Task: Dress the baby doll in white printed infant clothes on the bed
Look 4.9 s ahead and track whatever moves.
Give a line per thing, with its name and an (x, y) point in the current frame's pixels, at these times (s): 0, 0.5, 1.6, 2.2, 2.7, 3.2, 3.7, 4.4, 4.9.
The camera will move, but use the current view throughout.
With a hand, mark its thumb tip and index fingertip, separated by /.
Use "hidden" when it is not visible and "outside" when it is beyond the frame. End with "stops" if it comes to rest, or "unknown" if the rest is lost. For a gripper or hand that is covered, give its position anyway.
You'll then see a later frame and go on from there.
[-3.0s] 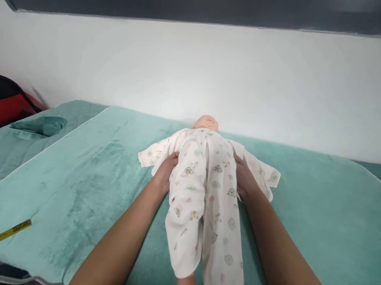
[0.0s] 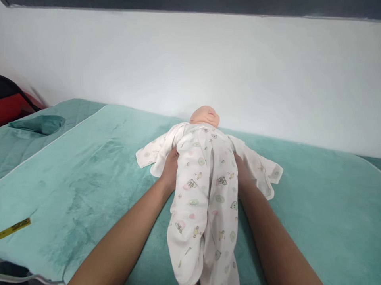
left hand: (194, 156)/(190, 157) (187, 153)/(186, 148) (178, 150)/(176, 149) (183, 152)/(180, 148) (184, 153)/(182, 148) (184, 149)/(185, 148) (186, 147)/(190, 146) (184, 142)/(193, 146) (185, 143)/(196, 145)

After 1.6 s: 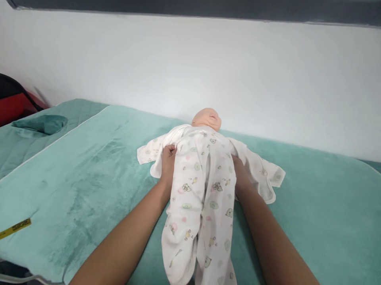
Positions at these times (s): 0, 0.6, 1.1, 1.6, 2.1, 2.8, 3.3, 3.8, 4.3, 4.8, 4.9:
baby doll: (205, 155) (206, 155) (207, 156) (207, 156) (208, 156) (209, 156) (208, 157) (204, 163) (200, 170) stops
white printed baby pants: (202, 202) (203, 201) (204, 201) (204, 201) (206, 201) (209, 200) (206, 198) (201, 198) (196, 198) (191, 221) (191, 225)
left hand: (180, 152)/(178, 151) (186, 154)/(183, 150) (187, 155)/(185, 150) (187, 151)/(188, 149) (189, 149)/(193, 148) (186, 144)/(196, 147) (187, 145)/(198, 147) unknown
right hand: (217, 159)/(214, 162) (219, 160)/(216, 162) (220, 162)/(216, 160) (219, 162)/(216, 155) (221, 161)/(218, 152) (226, 159)/(224, 160) (233, 150)/(227, 152) (211, 196)/(208, 186) (191, 256)/(185, 259) outside outside

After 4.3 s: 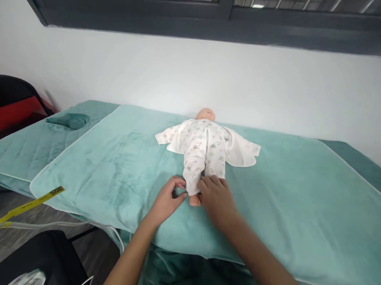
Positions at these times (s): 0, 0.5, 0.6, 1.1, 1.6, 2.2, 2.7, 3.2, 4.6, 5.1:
white printed baby pants: (204, 158) (204, 170) (205, 172) (207, 172) (211, 176) (207, 168) (208, 167) (206, 165) (210, 165) (207, 167)
left hand: (184, 194)/(187, 187) (185, 203)/(184, 192) (183, 203)/(182, 196) (183, 209)/(181, 197) (176, 191)/(178, 189) (187, 162)/(191, 158) (190, 159)/(195, 154) (191, 159)/(194, 157) stops
right hand: (204, 191)/(200, 193) (196, 210)/(194, 215) (195, 216)/(191, 220) (221, 209)/(217, 205) (227, 224)/(224, 225) (219, 162)/(216, 159) (216, 155)/(211, 148) (217, 157)/(214, 156) unknown

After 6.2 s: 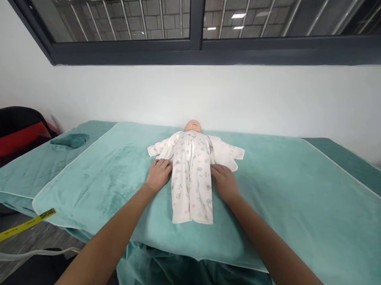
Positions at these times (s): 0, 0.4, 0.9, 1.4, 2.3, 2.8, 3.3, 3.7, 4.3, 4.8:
left hand: (168, 169)/(171, 171) (168, 167)/(172, 167) (166, 169)/(168, 173) (154, 159)/(152, 156) (156, 160)/(155, 158) (156, 159)/(156, 158) (153, 157)/(153, 156) (154, 157)/(153, 156) (155, 159)/(154, 156) (171, 160)/(173, 154)
right hand: (214, 175)/(206, 169) (224, 177)/(212, 174) (233, 182)/(220, 178) (240, 172)/(235, 167) (189, 166)/(188, 170) (180, 138)/(179, 136) (175, 139)/(179, 137) (181, 138)/(181, 137) (190, 132)/(188, 129) (192, 141)/(192, 135)

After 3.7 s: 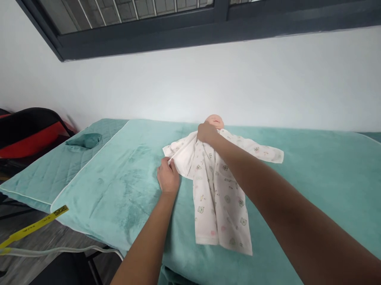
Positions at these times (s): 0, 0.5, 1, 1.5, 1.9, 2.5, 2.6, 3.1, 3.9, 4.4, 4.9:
left hand: (172, 161)/(170, 159) (173, 163)/(171, 159) (194, 166)/(198, 159) (208, 135)/(211, 137) (215, 128)/(215, 132) (213, 124)/(213, 127) (216, 122)/(215, 125) (216, 126)/(217, 130) (216, 123)/(216, 125) (217, 125)/(218, 124) (216, 122)/(216, 128)
right hand: (201, 137)/(200, 135) (217, 131)/(213, 128) (217, 141)/(216, 134) (220, 138)/(223, 135) (220, 136)/(225, 138) (223, 122)/(221, 131) (223, 122)/(221, 130) (221, 123)/(218, 129) (219, 124)/(216, 128) stops

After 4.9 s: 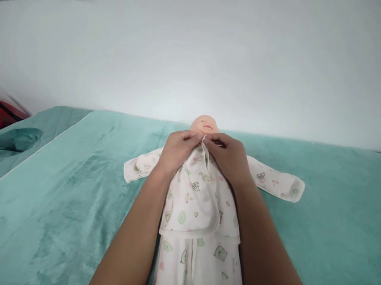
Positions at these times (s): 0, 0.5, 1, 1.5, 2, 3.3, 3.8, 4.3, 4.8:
left hand: (205, 137)/(205, 144) (202, 142)/(205, 134) (203, 142)/(202, 131) (204, 142)/(201, 133) (202, 143)/(201, 134) (205, 156)/(205, 157) (204, 157)/(203, 157) (208, 157)/(205, 159) (208, 152)/(208, 150)
right hand: (207, 141)/(203, 144) (203, 146)/(207, 141) (204, 143)/(208, 139) (203, 145)/(207, 140) (204, 144)/(205, 140) (207, 167)/(217, 173) (209, 153)/(215, 163) (209, 150)/(215, 160) (208, 148)/(213, 158)

